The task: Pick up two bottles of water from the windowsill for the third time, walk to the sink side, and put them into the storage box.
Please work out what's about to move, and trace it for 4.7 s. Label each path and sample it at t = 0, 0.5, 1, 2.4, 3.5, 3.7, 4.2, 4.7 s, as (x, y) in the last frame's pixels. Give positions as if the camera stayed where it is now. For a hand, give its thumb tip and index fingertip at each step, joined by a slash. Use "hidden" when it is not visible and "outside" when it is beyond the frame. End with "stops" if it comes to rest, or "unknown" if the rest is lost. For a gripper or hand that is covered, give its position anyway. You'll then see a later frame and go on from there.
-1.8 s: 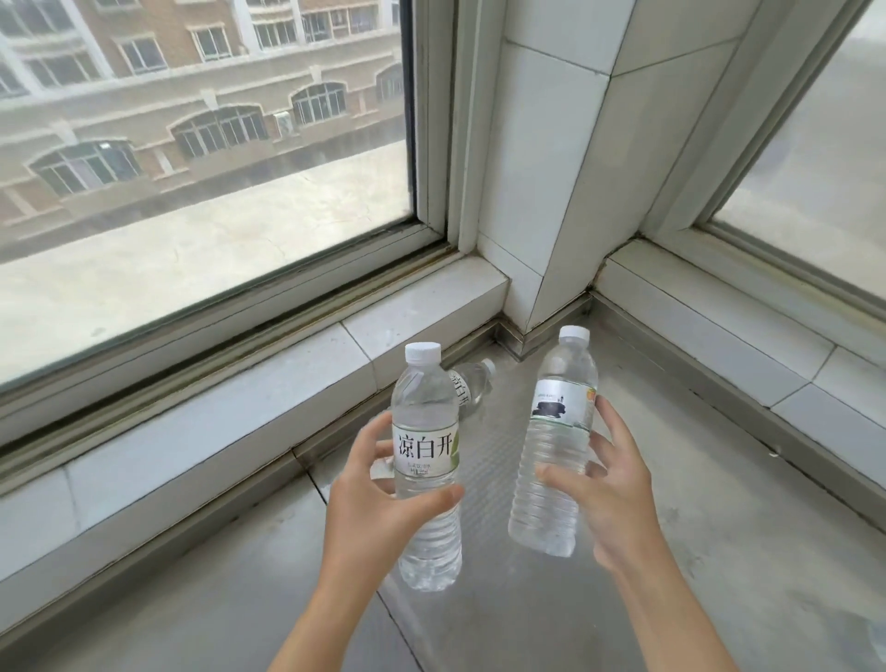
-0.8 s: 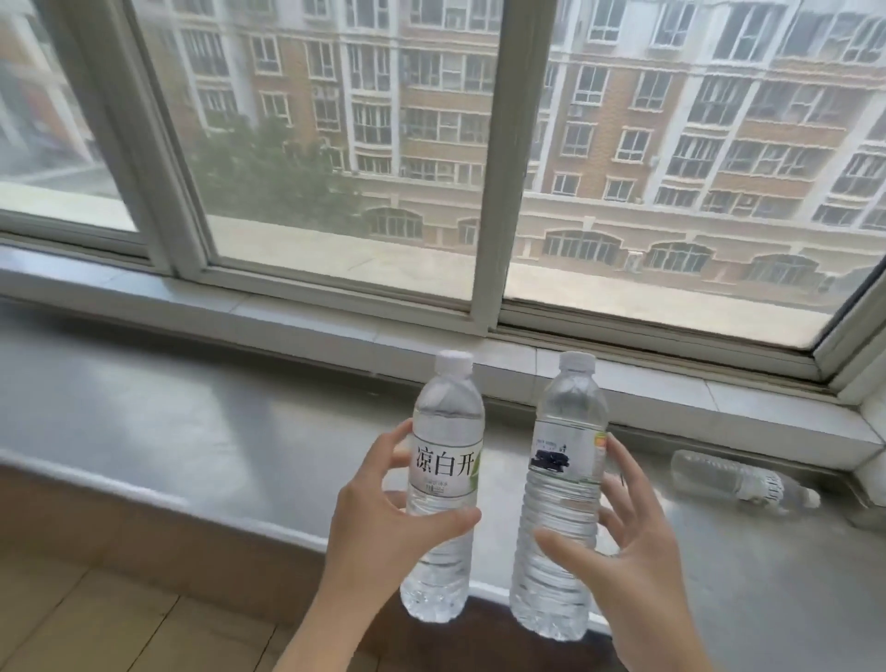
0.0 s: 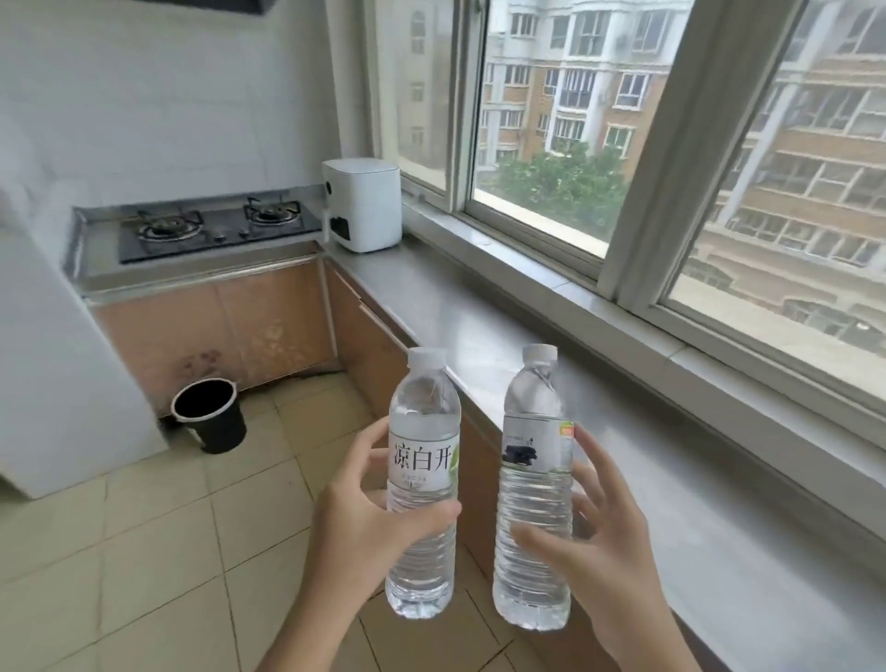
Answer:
clear water bottle with white cap: (422, 485) (150, 424) outside outside outside outside outside outside
clear water bottle with black-marked label: (534, 490) (247, 387) (17, 353) outside outside outside outside outside
left hand: (457, 516)/(407, 419) (188, 425)/(99, 378) outside outside outside outside outside outside
right hand: (509, 540)/(564, 426) (224, 425)/(235, 330) (7, 377)/outside outside outside outside outside outside

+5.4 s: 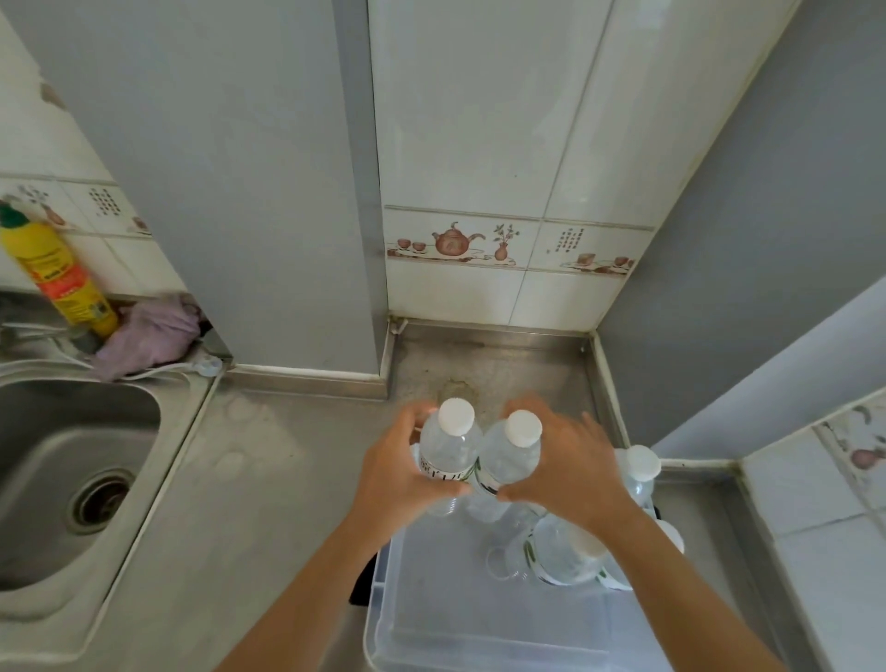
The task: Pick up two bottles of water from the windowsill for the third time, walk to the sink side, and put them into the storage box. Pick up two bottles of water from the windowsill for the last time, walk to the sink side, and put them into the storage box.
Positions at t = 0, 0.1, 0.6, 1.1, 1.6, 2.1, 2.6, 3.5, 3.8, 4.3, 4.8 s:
clear water bottle with white cap: (446, 454) (444, 462) (441, 475) (433, 480) (433, 480) (433, 480) hidden hidden hidden hidden hidden
clear water bottle with black-marked label: (504, 463) (500, 470) (496, 480) (490, 471) (490, 471) (490, 471) hidden hidden hidden hidden hidden
left hand: (473, 493)/(443, 418) (470, 502)/(443, 426) (465, 507)/(451, 416) (463, 508)/(466, 435) (584, 591)/(585, 516) outside unknown
right hand: (489, 489)/(503, 414) (490, 489)/(500, 423) (491, 506)/(495, 441) (503, 525)/(510, 447) (657, 667)/(691, 585) unknown

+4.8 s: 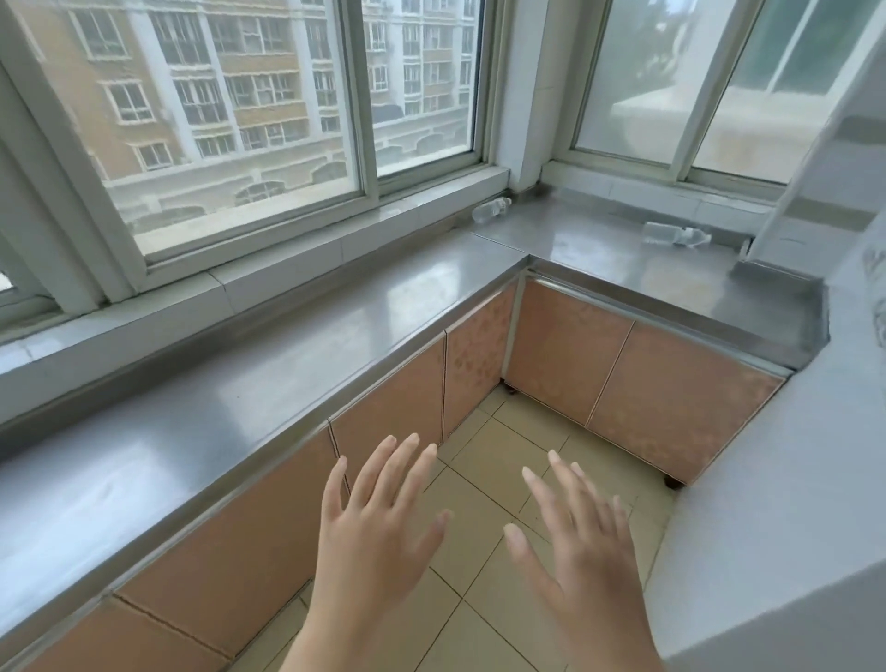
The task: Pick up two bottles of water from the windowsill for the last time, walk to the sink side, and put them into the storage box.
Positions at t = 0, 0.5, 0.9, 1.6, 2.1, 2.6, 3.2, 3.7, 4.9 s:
clear water bottle with green leaf label: (490, 209) (490, 209) (490, 209) (490, 209) (490, 209) (490, 209) (495, 207) (552, 189) (636, 196)
left hand: (440, 510)/(425, 454) (513, 329)/(499, 306) (530, 276)/(518, 262) (560, 225)/(553, 217) (558, 204)/(548, 198) (516, 214)/(514, 200) (501, 214)/(498, 201) (560, 193)/(551, 184) (645, 199)/(634, 192)
right hand: (517, 519)/(522, 478) (563, 326)/(564, 318) (576, 279)/(580, 268) (590, 216)/(594, 221) (589, 200)/(592, 210) (554, 183)/(557, 191) (554, 192)/(559, 202) (590, 201)/(596, 206) (670, 225)/(681, 235)

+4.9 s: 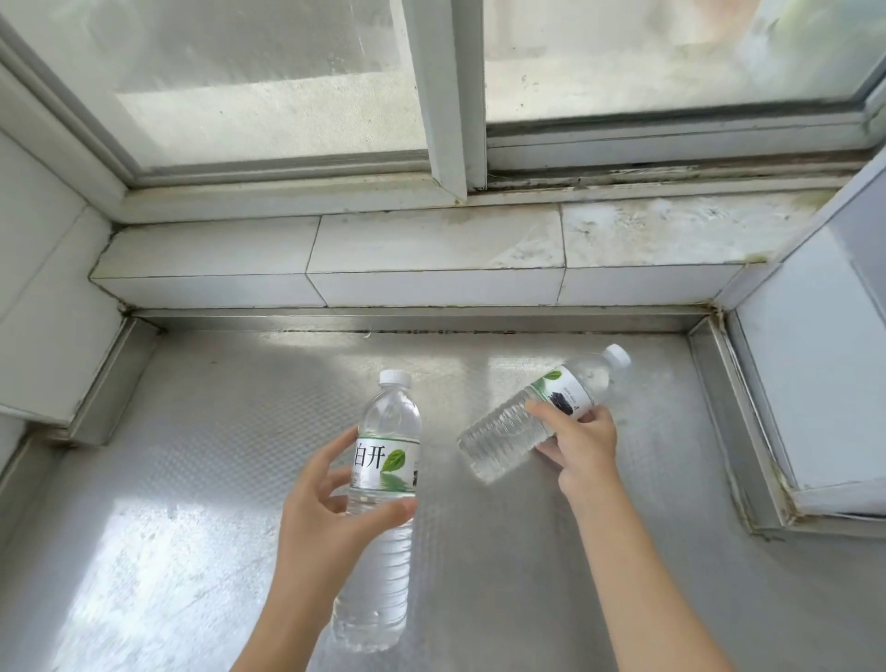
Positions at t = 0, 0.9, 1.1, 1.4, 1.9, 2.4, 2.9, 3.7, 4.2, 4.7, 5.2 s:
clear water bottle with green leaf label: (381, 510) outside outside outside hidden hidden hidden hidden hidden hidden hidden
clear water bottle with black-marked leaf label: (543, 414) outside outside outside hidden hidden hidden hidden hidden hidden hidden
left hand: (419, 515)/(368, 427) outside/(357, 596) outside outside unknown
right hand: (526, 405)/(561, 399) outside/(720, 641) outside unknown

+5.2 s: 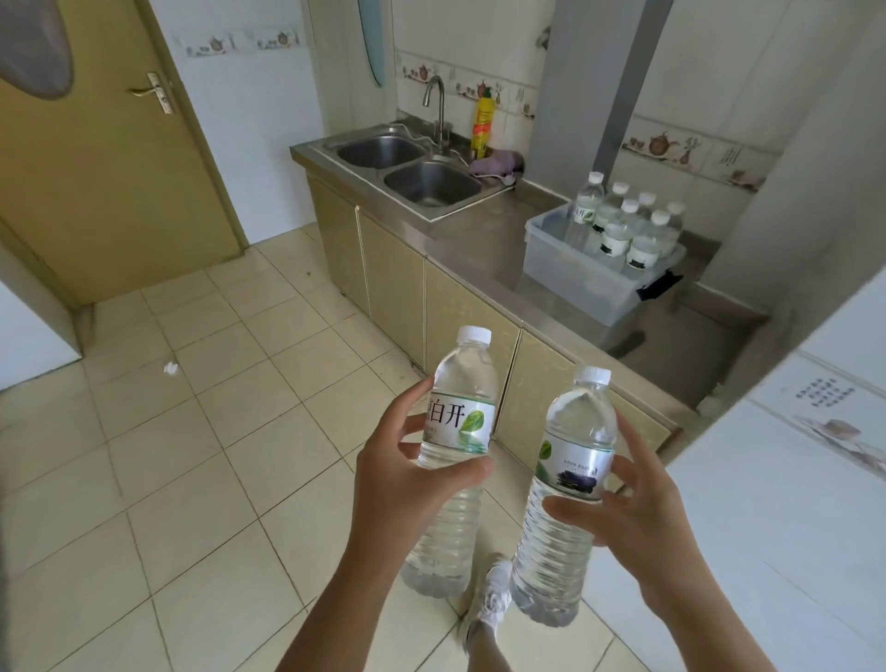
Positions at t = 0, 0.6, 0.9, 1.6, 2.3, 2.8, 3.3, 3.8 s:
clear water bottle with green leaf label: (454, 460) (522, 254) (551, 195) (577, 197) (570, 226) stops
clear water bottle with black-marked leaf label: (566, 496) (588, 276) (597, 222) (599, 217) (590, 239) stops
left hand: (493, 470)/(438, 380) (549, 243)/(521, 193) (568, 191)/(552, 146) (579, 194)/(578, 164) (566, 224)/(572, 194) (566, 224)/(586, 181) (535, 224)/(555, 204) (533, 221)/(544, 210)
right hand: (544, 516)/(591, 401) (575, 264)/(608, 204) (581, 208)/(628, 160) (577, 199)/(615, 176) (572, 220)/(602, 198) (583, 226)/(599, 189) (589, 240)/(590, 262) (592, 252)/(605, 248)

